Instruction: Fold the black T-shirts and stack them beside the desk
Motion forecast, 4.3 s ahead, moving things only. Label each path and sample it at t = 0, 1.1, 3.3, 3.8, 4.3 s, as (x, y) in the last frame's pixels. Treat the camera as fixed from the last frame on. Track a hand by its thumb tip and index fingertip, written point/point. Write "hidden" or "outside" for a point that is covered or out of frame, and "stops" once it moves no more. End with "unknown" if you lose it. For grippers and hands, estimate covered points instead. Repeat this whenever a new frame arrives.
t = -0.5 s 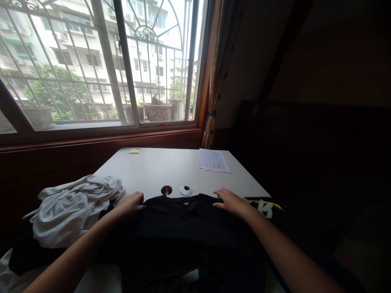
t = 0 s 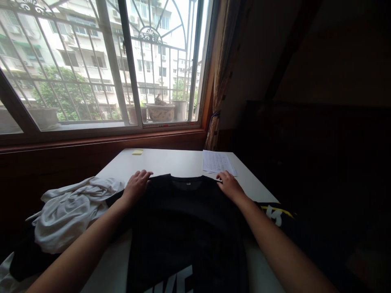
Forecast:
black Nike T-shirt: (186, 236) (185, 242) (188, 274) (189, 277) (191, 281)
left hand: (149, 181)/(153, 176) (149, 210)/(153, 198) unknown
right hand: (219, 184)/(216, 181) (259, 204)/(258, 198) outside unknown

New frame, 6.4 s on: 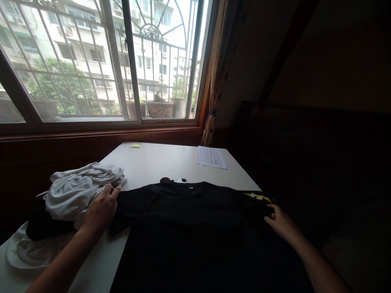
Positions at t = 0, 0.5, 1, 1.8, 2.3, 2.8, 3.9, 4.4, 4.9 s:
black Nike T-shirt: (192, 242) (191, 241) (186, 236) (182, 229) (184, 227) (183, 227) (183, 230) (182, 234) (181, 235)
left hand: (114, 198)/(121, 187) (170, 202)/(169, 191) (160, 191)/(160, 182) (164, 179)/(163, 179) (165, 177)/(166, 176) (164, 176)/(165, 175) (168, 191)/(166, 180) (161, 193)/(159, 182) (159, 193)/(157, 182)
right hand: (266, 215)/(268, 206) (198, 206)/(197, 195) (194, 194)/(194, 188) (201, 180)/(202, 181) (202, 175)/(203, 178) (211, 174)/(211, 175) (197, 190)/(202, 182) (203, 193)/(207, 184) (251, 202)/(262, 197)

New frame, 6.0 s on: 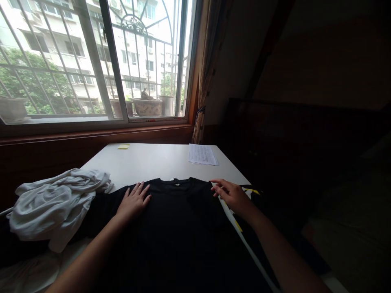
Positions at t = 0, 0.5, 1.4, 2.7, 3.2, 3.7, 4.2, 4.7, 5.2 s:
right hand: (215, 189)/(209, 183) (227, 228)/(223, 215) (238, 222)/(232, 218) (242, 226)/(225, 212) (239, 228)/(228, 223) (235, 226)/(232, 228) (233, 230)/(230, 231) (226, 228)/(220, 212) (233, 237)/(224, 236)

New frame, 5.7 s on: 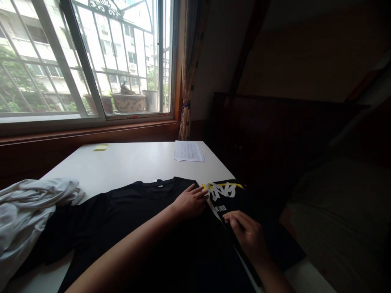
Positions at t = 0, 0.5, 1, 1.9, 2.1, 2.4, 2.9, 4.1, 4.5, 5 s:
black Nike T-shirt: (153, 241) (152, 243) (152, 244) (153, 243) (154, 244) (156, 246) (151, 251) (153, 251) (152, 252) (151, 253)
left hand: (205, 208)/(210, 198) (211, 229)/(214, 207) (194, 204)/(197, 190) (188, 191)/(191, 181) (185, 193)/(189, 181) (161, 217)/(167, 200) (123, 244)/(129, 220) (76, 229)/(83, 213) (70, 229)/(80, 209) (67, 223)/(78, 208)
right hand: (230, 218)/(224, 221) (216, 222)/(219, 225) (215, 225)/(218, 228) (215, 225)/(219, 229) (215, 225)/(219, 229) (215, 225)/(219, 229) (203, 217)/(201, 200) (182, 209)/(185, 194) (182, 209)/(185, 194) unknown

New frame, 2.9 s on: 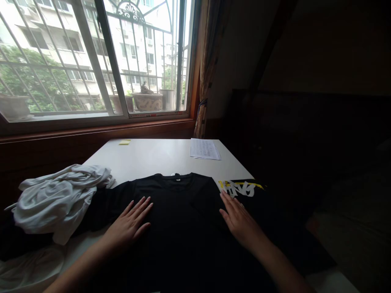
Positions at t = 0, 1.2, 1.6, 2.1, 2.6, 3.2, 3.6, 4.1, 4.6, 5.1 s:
left hand: (148, 225)/(154, 205) (112, 208)/(117, 195) (107, 207)/(114, 192) (107, 201)/(114, 190) (137, 232)/(155, 226) (124, 232)/(127, 214) (119, 231)/(130, 218) (113, 232)/(123, 222) (112, 235)/(122, 227) (122, 220)/(123, 224)
right hand: (221, 210)/(219, 195) (200, 202)/(203, 189) (200, 202)/(202, 189) unknown

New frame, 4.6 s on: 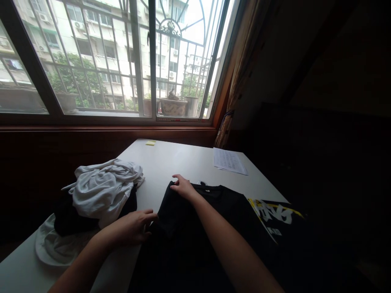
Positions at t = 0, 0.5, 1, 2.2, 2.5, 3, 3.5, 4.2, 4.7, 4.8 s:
black Nike T-shirt: (200, 243) (199, 239) (201, 236) (201, 236) (201, 240) (205, 248) (202, 246) (198, 241) (202, 255) (202, 254)
left hand: (150, 235)/(158, 228) (159, 221)/(158, 225) (162, 227)/(167, 207) (177, 243)/(180, 214) (176, 243)/(180, 215) (185, 248)/(191, 221) (179, 235)/(185, 212) (177, 226)/(183, 206) (178, 240)/(186, 222) (176, 217)/(181, 208)
right hand: (172, 188)/(171, 177) (167, 184)/(165, 178) (165, 183)/(165, 176) (169, 186)/(164, 181) (188, 195)/(182, 192) (250, 238)/(244, 221) (237, 238)/(233, 217) (230, 225)/(227, 208) (241, 250)/(234, 226) (243, 241)/(235, 225)

